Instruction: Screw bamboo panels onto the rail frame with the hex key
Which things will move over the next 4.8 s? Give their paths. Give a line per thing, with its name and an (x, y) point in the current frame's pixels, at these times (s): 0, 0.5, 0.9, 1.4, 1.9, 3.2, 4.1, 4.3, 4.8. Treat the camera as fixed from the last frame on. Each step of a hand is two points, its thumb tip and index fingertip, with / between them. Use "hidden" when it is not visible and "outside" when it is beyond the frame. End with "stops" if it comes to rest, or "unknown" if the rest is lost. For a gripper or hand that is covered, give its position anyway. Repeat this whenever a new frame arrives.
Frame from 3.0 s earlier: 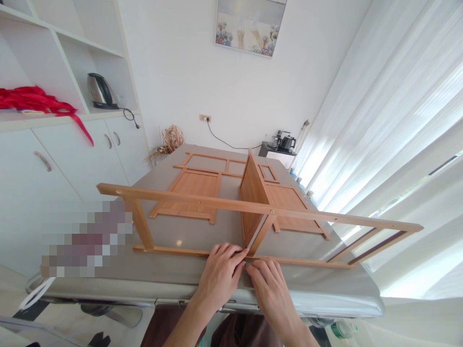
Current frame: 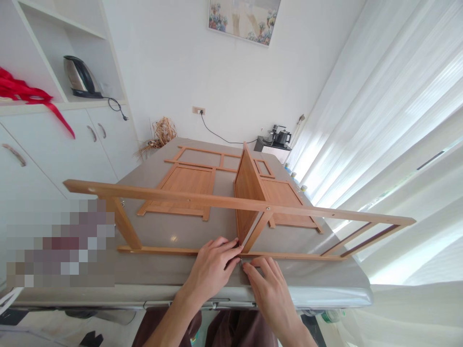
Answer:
small metal hex key: (242, 262) (241, 261) (240, 261) (247, 266) (255, 266) (254, 268) (242, 264) stops
right hand: (253, 272)/(244, 270) (253, 269)/(242, 269) (248, 270)/(243, 274) (252, 271)/(247, 269) (258, 268)/(253, 269) (256, 265)/(252, 269) (246, 264)/(244, 270) stops

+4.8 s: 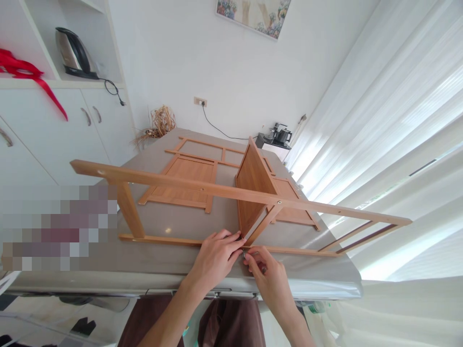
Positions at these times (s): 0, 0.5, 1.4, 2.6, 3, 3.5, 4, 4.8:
right hand: (247, 255)/(247, 259) (250, 259)/(248, 264) (257, 263)/(249, 264) (252, 260)/(246, 263) stops

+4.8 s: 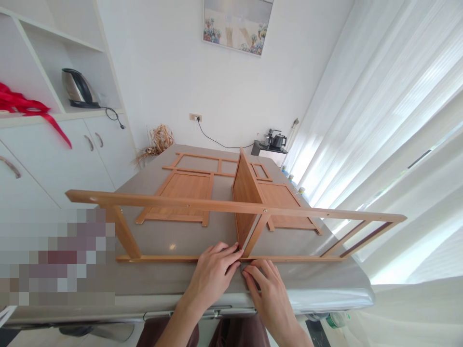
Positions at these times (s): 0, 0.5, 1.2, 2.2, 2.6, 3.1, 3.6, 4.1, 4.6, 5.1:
small metal hex key: (242, 266) (258, 266) (252, 266) (243, 270) stops
right hand: (250, 272)/(245, 277) (265, 274)/(255, 269) (254, 268)/(250, 271) (247, 272)/(243, 277) (246, 272)/(244, 274) (250, 270)/(249, 272) (247, 271)/(243, 276) (245, 272)/(241, 278) (246, 269)/(242, 273) (248, 268)/(250, 270)

